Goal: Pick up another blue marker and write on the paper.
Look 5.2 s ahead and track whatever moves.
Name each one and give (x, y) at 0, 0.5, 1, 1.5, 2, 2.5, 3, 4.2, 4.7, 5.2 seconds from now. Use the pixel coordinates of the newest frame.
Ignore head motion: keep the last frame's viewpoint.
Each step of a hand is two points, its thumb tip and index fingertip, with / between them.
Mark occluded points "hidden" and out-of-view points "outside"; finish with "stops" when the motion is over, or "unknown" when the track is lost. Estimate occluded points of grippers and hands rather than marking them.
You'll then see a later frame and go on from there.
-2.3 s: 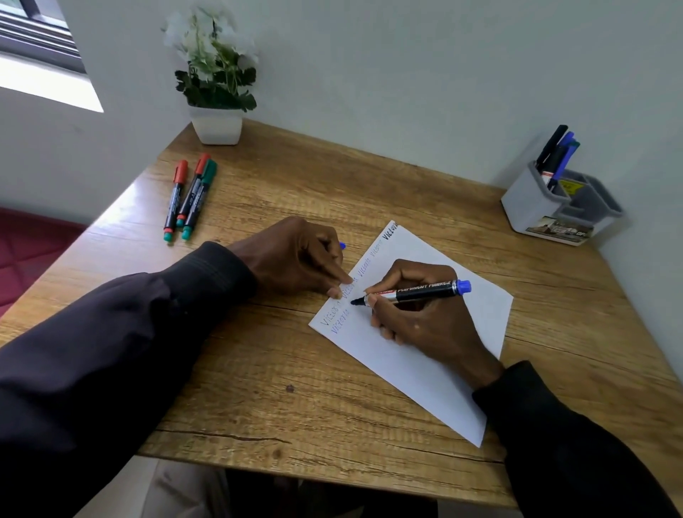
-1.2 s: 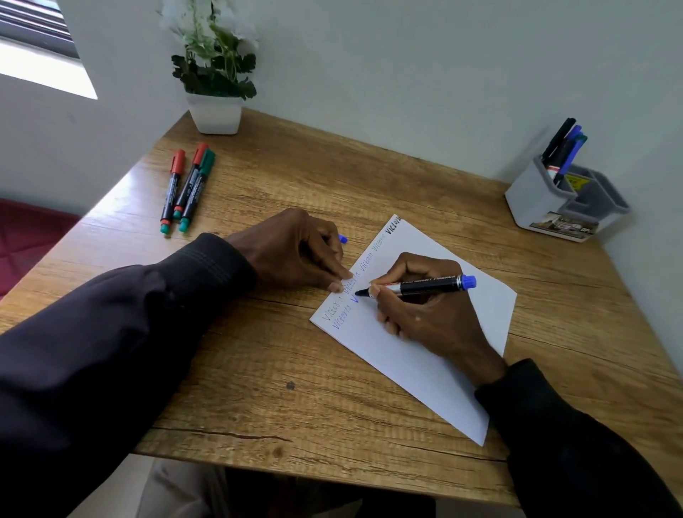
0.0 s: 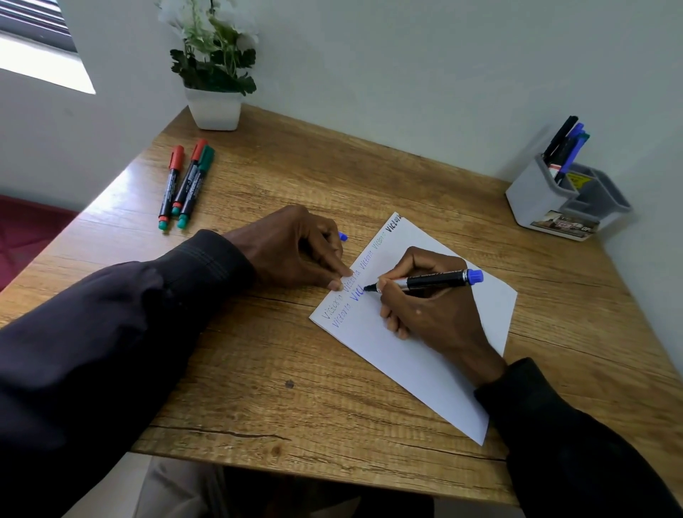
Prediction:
blue marker with black barrel: (425, 282) (426, 279) (427, 279) (428, 276) (430, 273) (447, 259) (446, 244) (433, 240) (453, 224) (529, 189)
blue marker cap: (343, 237) (342, 237) (342, 237) (343, 237) (342, 237) (343, 237) (334, 235) (376, 216) (402, 198) (557, 145)
left hand: (340, 284)/(356, 270) (339, 284)/(354, 268) (338, 283)/(354, 265) (339, 283)/(355, 264) (339, 283)/(355, 263) (339, 284)/(356, 265) (321, 235)/(331, 217) (365, 215)/(373, 201) (390, 188)/(399, 192) (462, 153)/(462, 150)
right hand: (383, 278)/(390, 290) (383, 275)/(388, 287) (386, 275)/(391, 287) (387, 267)/(390, 281) (389, 265)/(391, 279) (406, 253)/(405, 259) (429, 235)/(425, 236) (427, 236)/(421, 223) (445, 219)/(437, 216) (527, 187)/(583, 118)

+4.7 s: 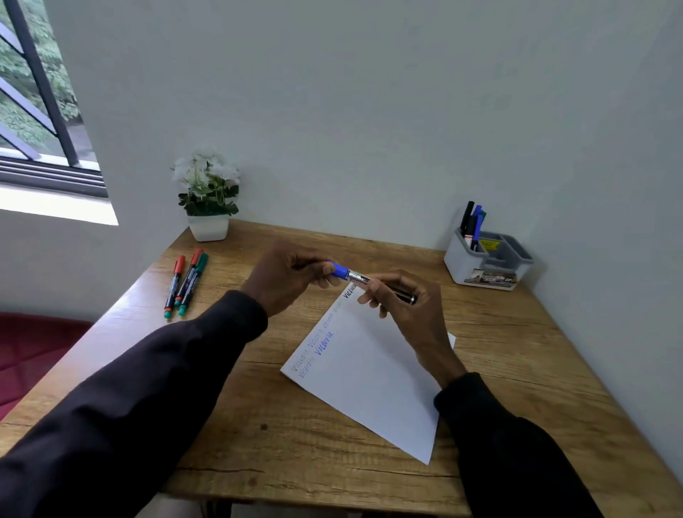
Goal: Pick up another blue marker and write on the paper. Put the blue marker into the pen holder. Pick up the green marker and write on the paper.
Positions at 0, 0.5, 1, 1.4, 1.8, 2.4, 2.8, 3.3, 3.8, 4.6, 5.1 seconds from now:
blue marker with black barrel: (378, 285) (433, 255) (505, 212) (480, 230) stops
blue marker cap: (340, 271) (444, 224) (519, 188) (483, 220) stops
green marker with black barrel: (193, 285) (193, 285) (193, 285) (193, 285) (193, 285) (193, 285) (193, 285) (191, 289) (247, 289) (357, 280) (402, 290)
green marker cap: (202, 263) (202, 263) (202, 263) (202, 263) (202, 263) (202, 263) (202, 263) (202, 257) (230, 284) (324, 280) (303, 281)
left hand: (329, 265)/(337, 268) (374, 238)/(376, 235) (371, 240)/(376, 239) (354, 246)/(361, 248) (332, 247)/(338, 244) (241, 263)/(246, 260) (170, 270)/(170, 263) (153, 279)/(151, 271) (192, 285)/(192, 270) (310, 283)/(317, 277) (293, 282)/(296, 277)
right hand: (373, 283)/(368, 281) (434, 253)/(455, 206) (501, 214)/(529, 178) (476, 245)/(489, 216) (482, 236)/(494, 211) (337, 266)/(337, 265) (259, 279)/(257, 277) (190, 285)/(189, 284) (258, 295)/(253, 285) (344, 268)/(326, 281) (370, 288)/(356, 288)

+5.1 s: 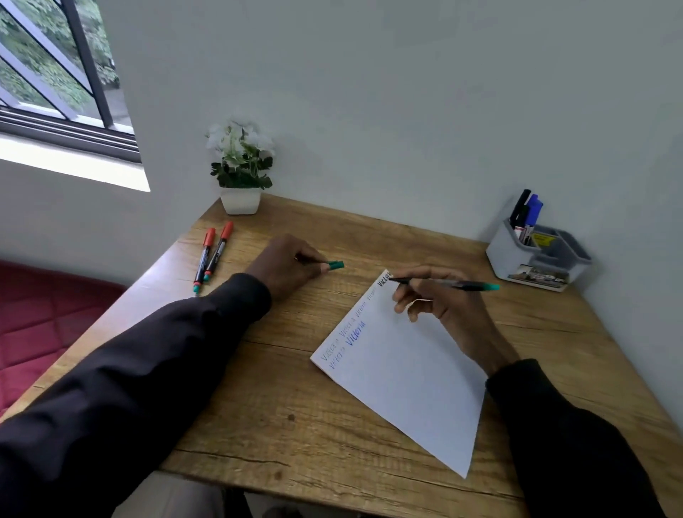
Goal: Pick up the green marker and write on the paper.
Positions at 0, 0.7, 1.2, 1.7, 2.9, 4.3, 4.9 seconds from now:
green marker with black barrel: (446, 284) (421, 306) (417, 306) (420, 306) (422, 304) stops
green marker cap: (335, 265) (351, 280) stops
left hand: (327, 266)/(330, 261) (353, 309)/(362, 296) stops
right hand: (411, 280)/(395, 278) (381, 307)/(383, 312) (377, 312)/(380, 317) (379, 316)/(381, 318) (381, 308)/(387, 316) (383, 303)/(387, 311) (385, 299)/(388, 307)

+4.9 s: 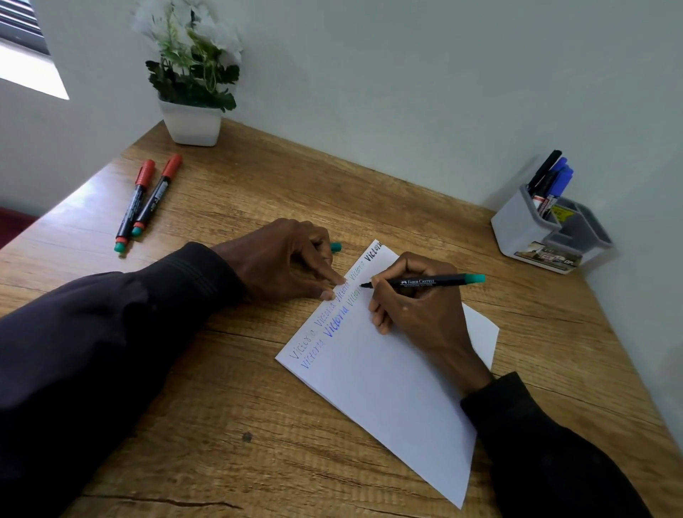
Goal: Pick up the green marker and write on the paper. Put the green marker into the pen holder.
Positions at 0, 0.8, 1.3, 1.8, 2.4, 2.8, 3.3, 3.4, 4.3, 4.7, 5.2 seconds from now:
green marker with black barrel: (424, 282) (451, 268) (429, 257) (409, 257) (401, 260) (399, 261) (442, 231) (472, 234) (615, 175) (564, 201) (568, 202)
green marker cap: (335, 247) (336, 247) (323, 247) (327, 230) (352, 248) (356, 250) (433, 195) (478, 189) (639, 151) (570, 188) (574, 191)
left hand: (336, 296)/(345, 275) (334, 286)/(352, 267) (318, 248)/(324, 233) (310, 229)/(319, 215) (328, 244)/(335, 230) (336, 247)/(341, 235) (410, 200)/(408, 183) (421, 197)/(421, 180) (389, 202)/(389, 190) (375, 205)/(379, 199) (361, 203)/(365, 196)
right hand: (376, 277)/(380, 288) (399, 259)/(397, 266) (410, 250)/(400, 244) (405, 253)/(398, 250) (392, 258)/(391, 252) (389, 257)/(387, 251) (432, 245)/(450, 183) (466, 241)/(499, 160) (607, 175)/(675, 127) (551, 203)/(578, 178) (558, 213)/(588, 176)

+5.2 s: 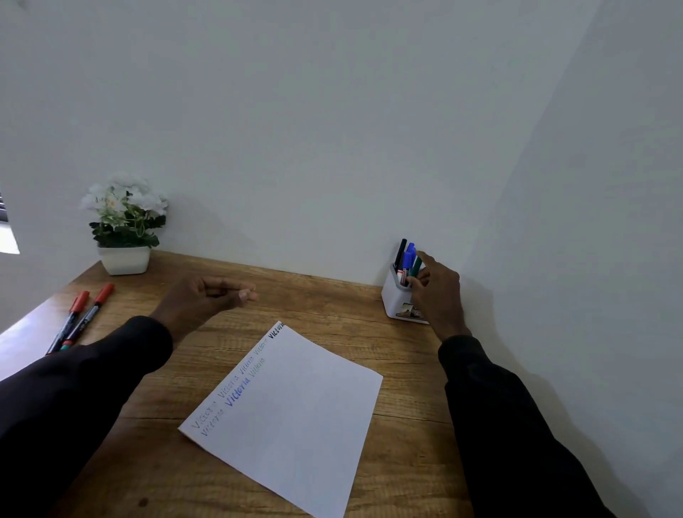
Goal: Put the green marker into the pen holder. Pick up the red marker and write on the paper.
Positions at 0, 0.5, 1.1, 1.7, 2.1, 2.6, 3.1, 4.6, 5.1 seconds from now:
red marker with black barrel: (87, 316) (87, 316) (87, 316) (87, 316) (144, 318) (219, 302) (261, 286) (307, 332) (303, 334)
red marker cap: (105, 294) (105, 294) (105, 294) (105, 294) (140, 297) (206, 298) (235, 291) (238, 326) (238, 328)
left hand: (247, 296)/(252, 290) (237, 296)/(242, 287) (128, 292)/(134, 282) (48, 297)/(46, 289) (60, 296)/(59, 286) (185, 306)/(193, 285) (226, 293)/(230, 295) (252, 355)/(257, 334) (253, 357)/(257, 333)
right hand: (411, 280)/(422, 253) (408, 274)/(406, 265) (229, 289)/(228, 289) (113, 309)/(95, 300) (128, 315)/(142, 316) (219, 308)/(216, 295) (266, 278)/(261, 287) (283, 342)/(283, 348) (280, 345)/(278, 351)

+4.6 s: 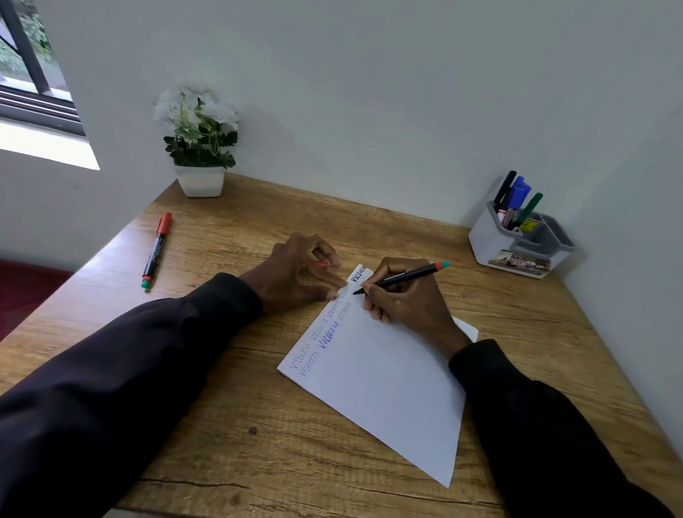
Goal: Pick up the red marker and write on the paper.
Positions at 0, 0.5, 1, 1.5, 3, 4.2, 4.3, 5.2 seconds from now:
red marker with black barrel: (403, 278) (398, 279) (401, 277) (400, 277) (401, 274) (431, 259) (434, 260) (416, 274)
red marker cap: (323, 263) (323, 265) (323, 264) (323, 264) (323, 263) (309, 264) (311, 263) (331, 260)
left hand: (341, 296)/(345, 274) (341, 297)/(345, 273) (342, 298)/(348, 275) (341, 296)/(346, 269) (339, 295)/(349, 275) (332, 283)/(342, 265) (323, 271)/(330, 253) (317, 265)/(324, 253)
right hand: (370, 284)/(372, 291) (367, 287)/(366, 294) (372, 286)/(371, 293) (368, 283)/(369, 291) (371, 279)/(375, 289) (394, 259)/(394, 260) (397, 255)/(396, 255) (402, 263)/(397, 260)

